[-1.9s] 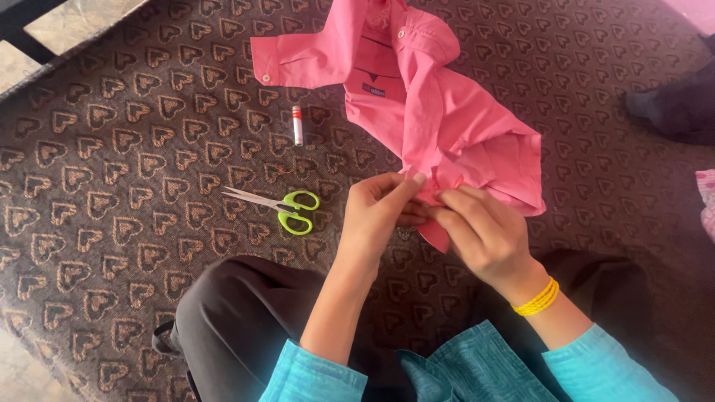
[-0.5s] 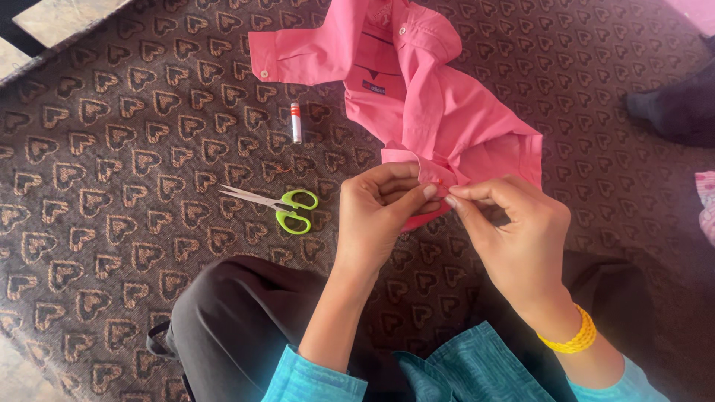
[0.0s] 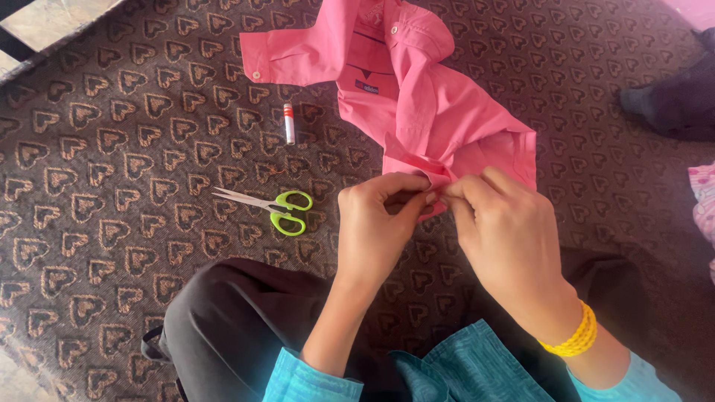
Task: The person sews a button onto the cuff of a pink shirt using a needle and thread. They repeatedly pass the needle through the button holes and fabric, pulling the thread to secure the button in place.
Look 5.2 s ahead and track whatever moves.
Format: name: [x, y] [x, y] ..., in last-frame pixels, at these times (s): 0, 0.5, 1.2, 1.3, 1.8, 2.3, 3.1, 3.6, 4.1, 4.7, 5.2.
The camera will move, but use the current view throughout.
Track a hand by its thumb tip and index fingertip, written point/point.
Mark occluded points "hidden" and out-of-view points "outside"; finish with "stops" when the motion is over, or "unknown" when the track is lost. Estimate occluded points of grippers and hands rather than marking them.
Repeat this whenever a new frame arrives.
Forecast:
small dark button: hidden hidden hidden hidden [450, 191] [448, 191] [444, 191] [443, 187] [440, 181] stops
sewing needle with thread: [437, 193] [447, 199] hidden hidden hidden hidden [458, 187] hidden hidden hidden hidden
left hand: [428, 193]/[428, 182] [431, 200]/[436, 170] [443, 196]/[425, 187] [446, 195]/[433, 184] [448, 202]/[445, 178] [447, 200]/[441, 181] [447, 203]/[440, 179] [442, 198]/[438, 177] [434, 189]/[438, 166] stops
right hand: [452, 193]/[455, 195] [459, 205]/[454, 200] [461, 211]/[448, 206] [457, 209]/[447, 206] [459, 196]/[450, 196] [459, 196]/[449, 196] [466, 187]/[456, 182] [455, 190]/[435, 182] [461, 189]/[442, 178] [455, 182]/[434, 173] [457, 180]/[439, 172]

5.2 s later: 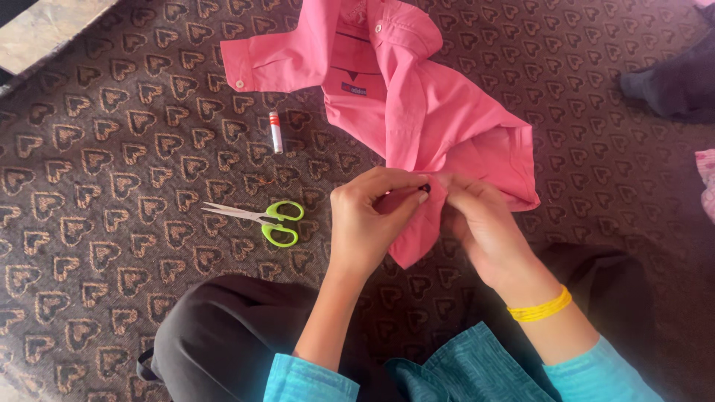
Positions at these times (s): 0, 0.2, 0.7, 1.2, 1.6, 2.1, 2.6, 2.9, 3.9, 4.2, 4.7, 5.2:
pink shirt: [417, 123] [416, 120] [419, 121] [420, 123] [422, 124] [423, 124] [425, 134] [429, 137] [424, 130] stops
small dark button: [423, 188] [419, 180] [418, 190] [420, 188] [417, 199] [381, 184] [358, 185] [367, 185] [426, 185] [428, 186] [431, 187] [431, 195]
sewing needle with thread: hidden hidden [422, 190] [425, 190] [424, 207] [427, 241] [602, 222] [638, 238] [430, 196] [431, 194] [433, 195] [437, 199]
left hand: [419, 193]/[420, 175] [417, 190]/[415, 171] [412, 192]/[420, 179] [415, 190]/[419, 177] [408, 204]/[410, 192] [378, 194]/[377, 180] [358, 195]/[355, 179] [363, 191]/[358, 174] [415, 193]/[421, 187] stops
right hand: [445, 183]/[428, 175] [450, 186]/[452, 171] [429, 187]/[439, 185] [433, 189]/[437, 190] [430, 209]/[434, 216] [453, 240]/[459, 243] [615, 227]/[615, 222] [650, 234]/[646, 239] [442, 208]/[435, 204] [440, 206]/[435, 204] [442, 202]/[438, 201] [451, 200]/[454, 199]

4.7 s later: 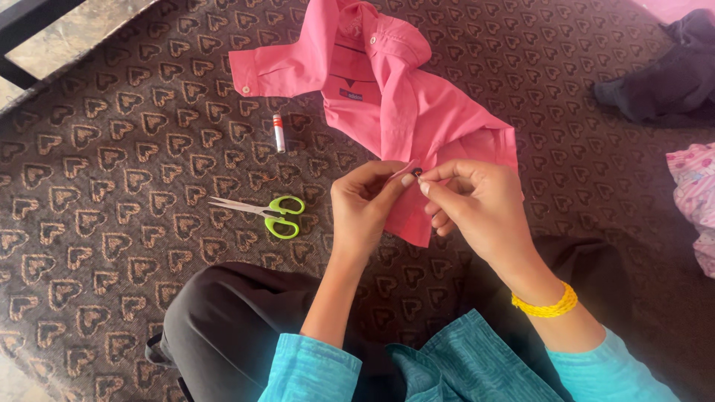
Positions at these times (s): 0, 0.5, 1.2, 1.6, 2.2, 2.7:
left hand: [410, 178]/[409, 167] [408, 179]/[410, 171] [402, 177]/[404, 164] [402, 180]/[399, 171] [415, 189]/[417, 178] [417, 191]/[420, 181]
right hand: [427, 183]/[423, 184] [434, 179]/[437, 178] [421, 180]/[420, 184] [435, 188]/[436, 201] [471, 155]/[454, 156] [463, 148]/[455, 153]

